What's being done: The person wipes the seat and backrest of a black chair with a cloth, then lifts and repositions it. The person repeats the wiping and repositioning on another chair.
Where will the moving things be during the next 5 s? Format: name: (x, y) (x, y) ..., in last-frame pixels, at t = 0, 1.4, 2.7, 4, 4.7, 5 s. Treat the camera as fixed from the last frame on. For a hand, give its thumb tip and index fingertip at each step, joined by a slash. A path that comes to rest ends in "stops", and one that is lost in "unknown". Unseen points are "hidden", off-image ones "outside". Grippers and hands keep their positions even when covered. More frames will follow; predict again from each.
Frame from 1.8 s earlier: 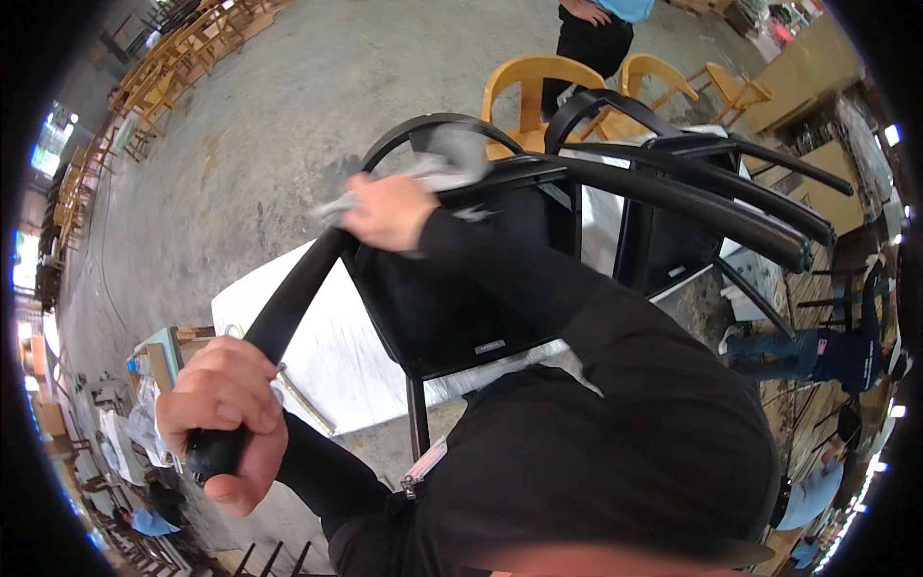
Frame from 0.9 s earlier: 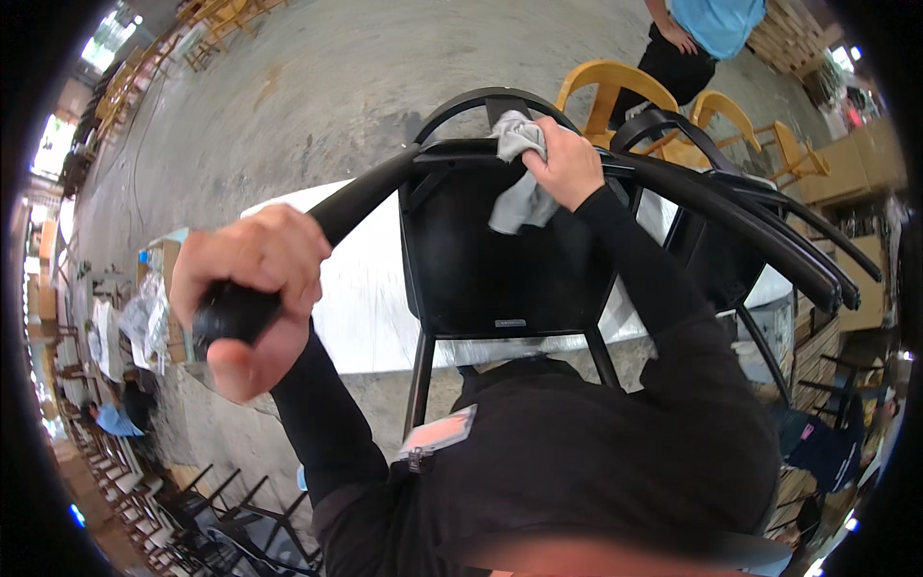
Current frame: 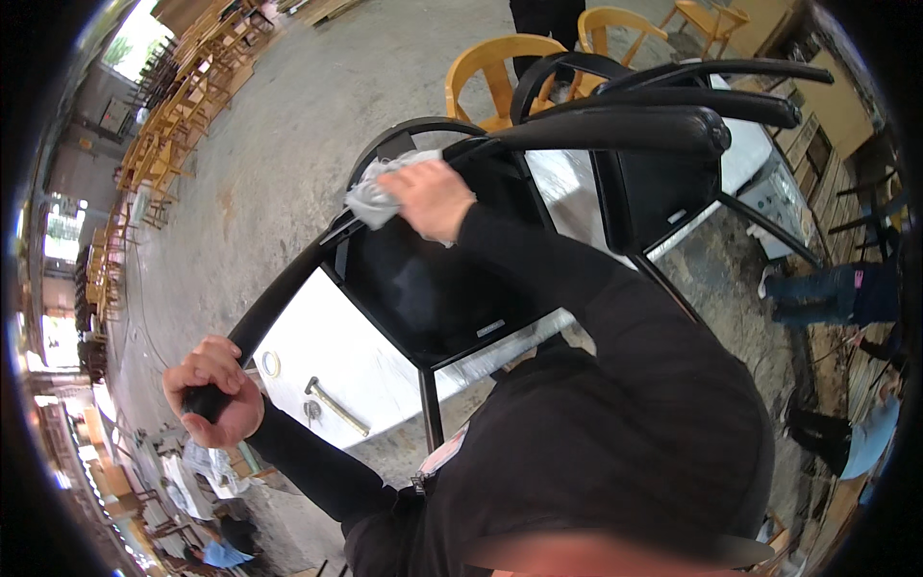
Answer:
black wooden chair: (436, 267) (457, 237) (461, 244) (474, 248) stops
gray cloth: (378, 192) (555, 226) (560, 243) (553, 241) (545, 215) (533, 195)
left hand: (187, 429)/(199, 379) (179, 432)/(193, 389) (178, 433)/(190, 386) (163, 424)/(177, 380) (167, 428)/(182, 386) (164, 432)/(174, 385)
right hand: (401, 207)/(386, 182) (548, 224)/(554, 216) (554, 239)/(557, 240) (556, 236)/(550, 236) (533, 218)/(536, 206) (529, 195)/(527, 190)

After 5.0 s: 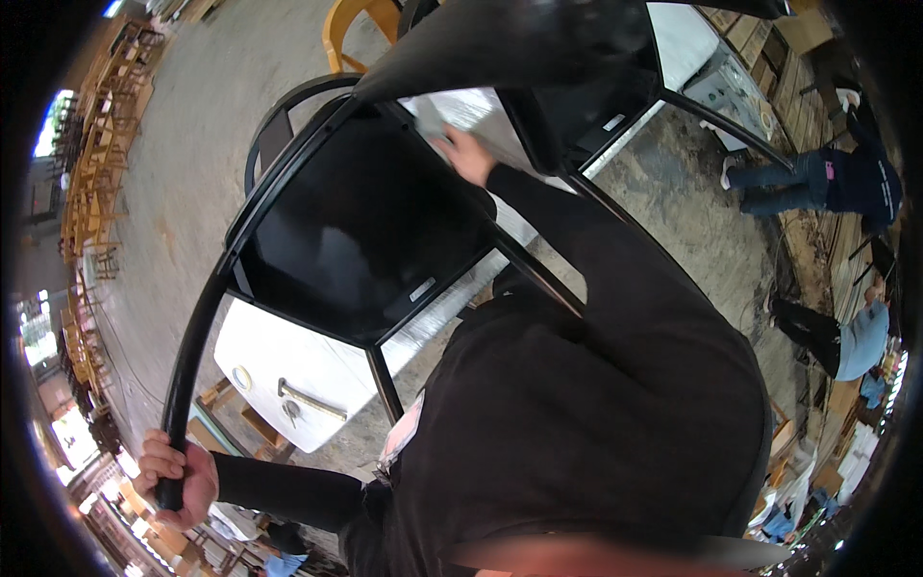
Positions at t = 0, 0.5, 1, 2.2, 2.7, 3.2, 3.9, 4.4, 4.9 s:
black wooden chair: (363, 224) (320, 282) (240, 439) (344, 297) (317, 278) (338, 238) (273, 395) (274, 346) (288, 312)
gray cloth: (434, 134) (427, 209) (369, 342) (315, 294) (353, 343) (381, 272) (336, 230) (353, 247) (359, 194)
left hand: (162, 519)/(150, 477) (170, 520)/(146, 466) (171, 523)/(146, 463) (432, 433)/(421, 407) (428, 437)/(420, 419) (428, 436)/(415, 415) (158, 440)/(160, 434) (157, 435)/(169, 435) (158, 439)/(168, 440)
right hand: (428, 136)/(427, 130) (440, 232)/(419, 212) (349, 336)/(345, 342) (306, 303)/(294, 292) (356, 361)/(350, 340) (395, 276)/(387, 277) (319, 217)/(306, 178) (345, 275)/(329, 224) (332, 195)/(342, 146)

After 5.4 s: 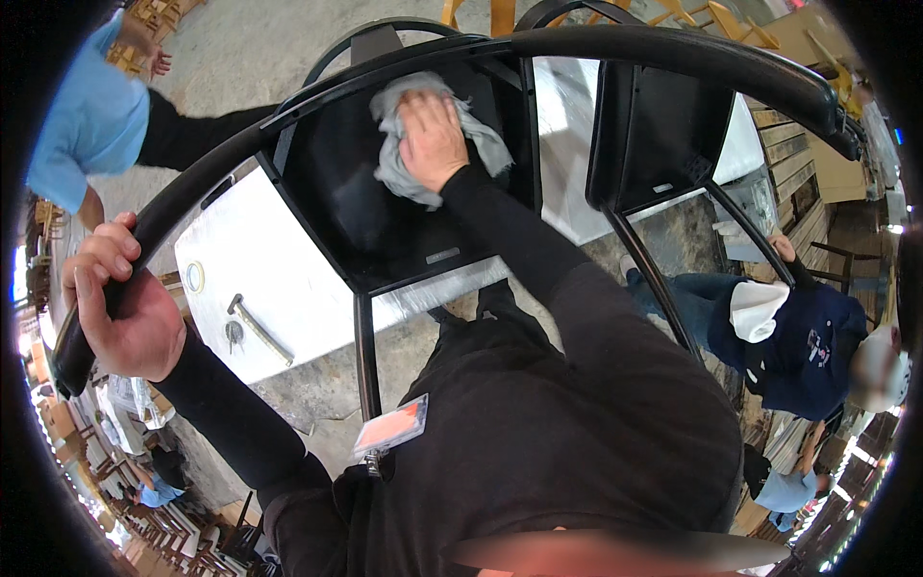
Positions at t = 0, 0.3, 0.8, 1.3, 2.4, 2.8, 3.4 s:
black wooden chair: (404, 173) (390, 179) (353, 191) (351, 183) (327, 214) (327, 211) (343, 210)
gray cloth: (425, 137) (405, 139) (351, 155) (369, 181) (375, 204) (428, 236) (470, 236)
right hand: (411, 135)/(411, 94) (377, 147)/(372, 114) (326, 180)/(316, 147) (340, 201)/(324, 188) (365, 221)/(353, 213) (419, 265)/(415, 260) (473, 265)/(466, 253)

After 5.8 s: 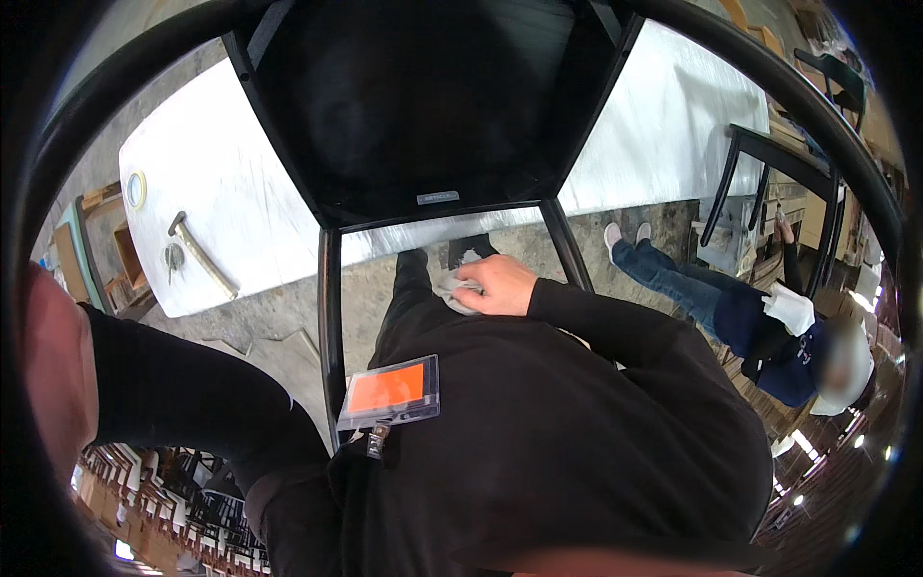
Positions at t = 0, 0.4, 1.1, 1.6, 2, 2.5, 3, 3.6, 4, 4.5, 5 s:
black wooden chair: hidden hidden (437, 70) (502, 124) (526, 104) (524, 80) (491, 81) (462, 78) (452, 90) (457, 83) (503, 167)
gray cloth: (460, 291) (511, 165) (494, 182) (543, 86) (572, 32) (565, 85) (532, 190) (525, 166) (523, 158) (517, 156) (506, 149)
right hand: (457, 299)/(463, 284) (501, 203)/(498, 182) (479, 216)/(485, 199) (548, 72)/(592, 68) (595, 13)/(620, 14) (571, 58)/(590, 55) (531, 164)/(544, 153) (522, 161)/(547, 139) (519, 153)/(544, 140) (519, 152)/(538, 137) (519, 125)/(533, 103)

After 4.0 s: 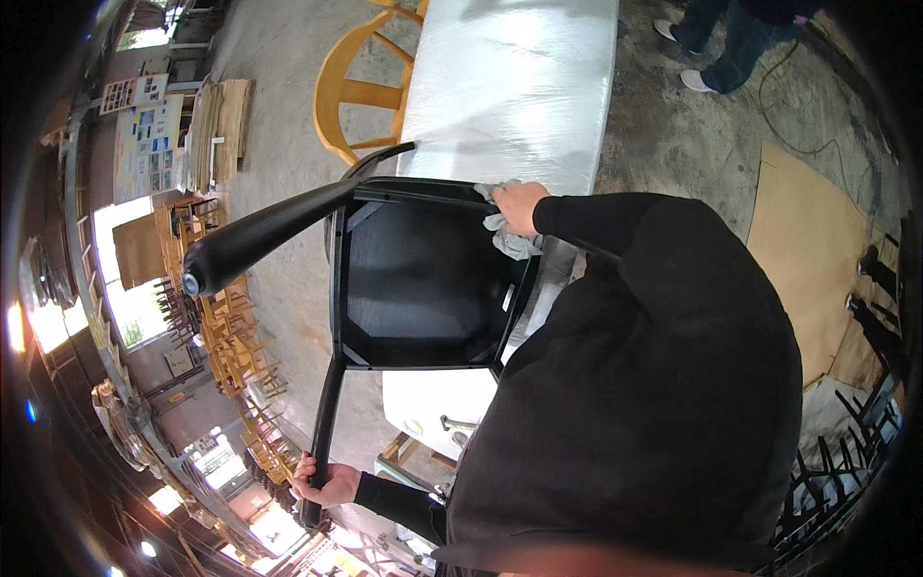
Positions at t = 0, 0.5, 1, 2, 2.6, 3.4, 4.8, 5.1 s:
black wooden chair: (430, 277) (423, 276) (385, 362) (394, 418) (375, 413) (372, 410) (378, 351) (377, 351)
gray cloth: (508, 228) (508, 229) (476, 259) (481, 320) stops
left hand: (291, 481)/(306, 481) (293, 479)/(306, 477) (306, 463)/(310, 464) (290, 447)/(296, 452) (294, 452)/(299, 454) (299, 460)/(302, 461) (301, 466)/(310, 466) (302, 467)/(310, 466)
right hand: (506, 227)/(505, 199) (507, 225)/(504, 201) (462, 246)/(450, 228) (509, 539)/(499, 540) (514, 517)/(514, 509) (531, 503)/(530, 497) (398, 178)/(395, 172) (390, 191)/(387, 185)

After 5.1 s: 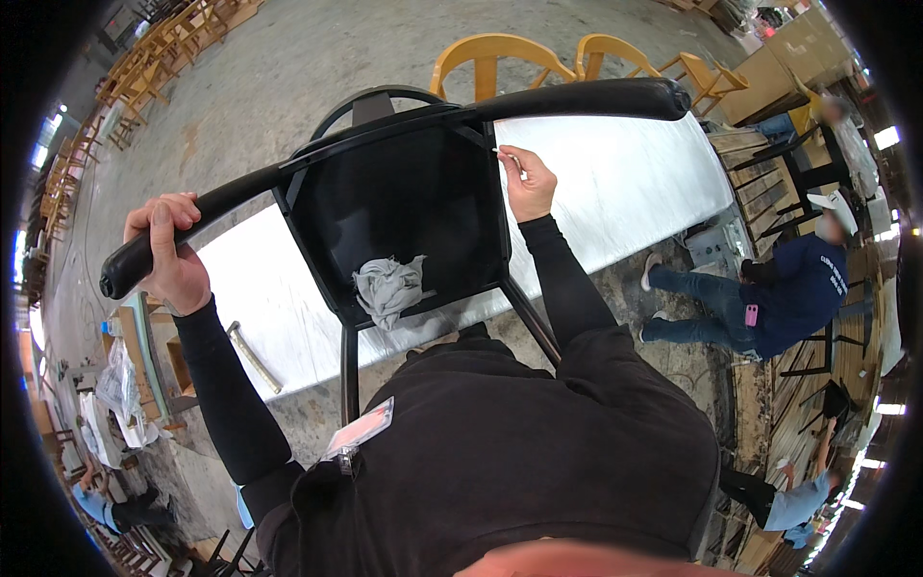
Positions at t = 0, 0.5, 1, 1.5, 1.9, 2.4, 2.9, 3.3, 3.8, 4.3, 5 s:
black wooden chair: (399, 216) (400, 218) (401, 219) (400, 219) (400, 222) (402, 223) (402, 224) (389, 235) (345, 268) (344, 260) (335, 253)
thin white stick tool: (513, 162) (511, 163) (537, 153) (535, 180) (530, 274) (510, 267) (510, 265) (506, 275) (324, 532) hidden hidden
left hand: (162, 208)/(167, 220) (161, 207)/(167, 220) (161, 208)/(166, 220) (158, 208)/(163, 217) (155, 211)/(162, 214) (155, 209)/(163, 217) (156, 211)/(164, 214) (156, 211)/(159, 213) (166, 182)/(165, 199) (177, 183)/(174, 201) (187, 189)/(183, 204)
right hand: (501, 154)/(504, 148) (501, 153)/(502, 147) (552, 148)/(545, 149) (548, 174)/(542, 177) (523, 274)/(520, 266) (514, 280)/(506, 271) (511, 276)/(507, 267) (507, 272)/(500, 267) (368, 518)/(336, 527) (334, 299)/(309, 295) (373, 301)/(360, 293)

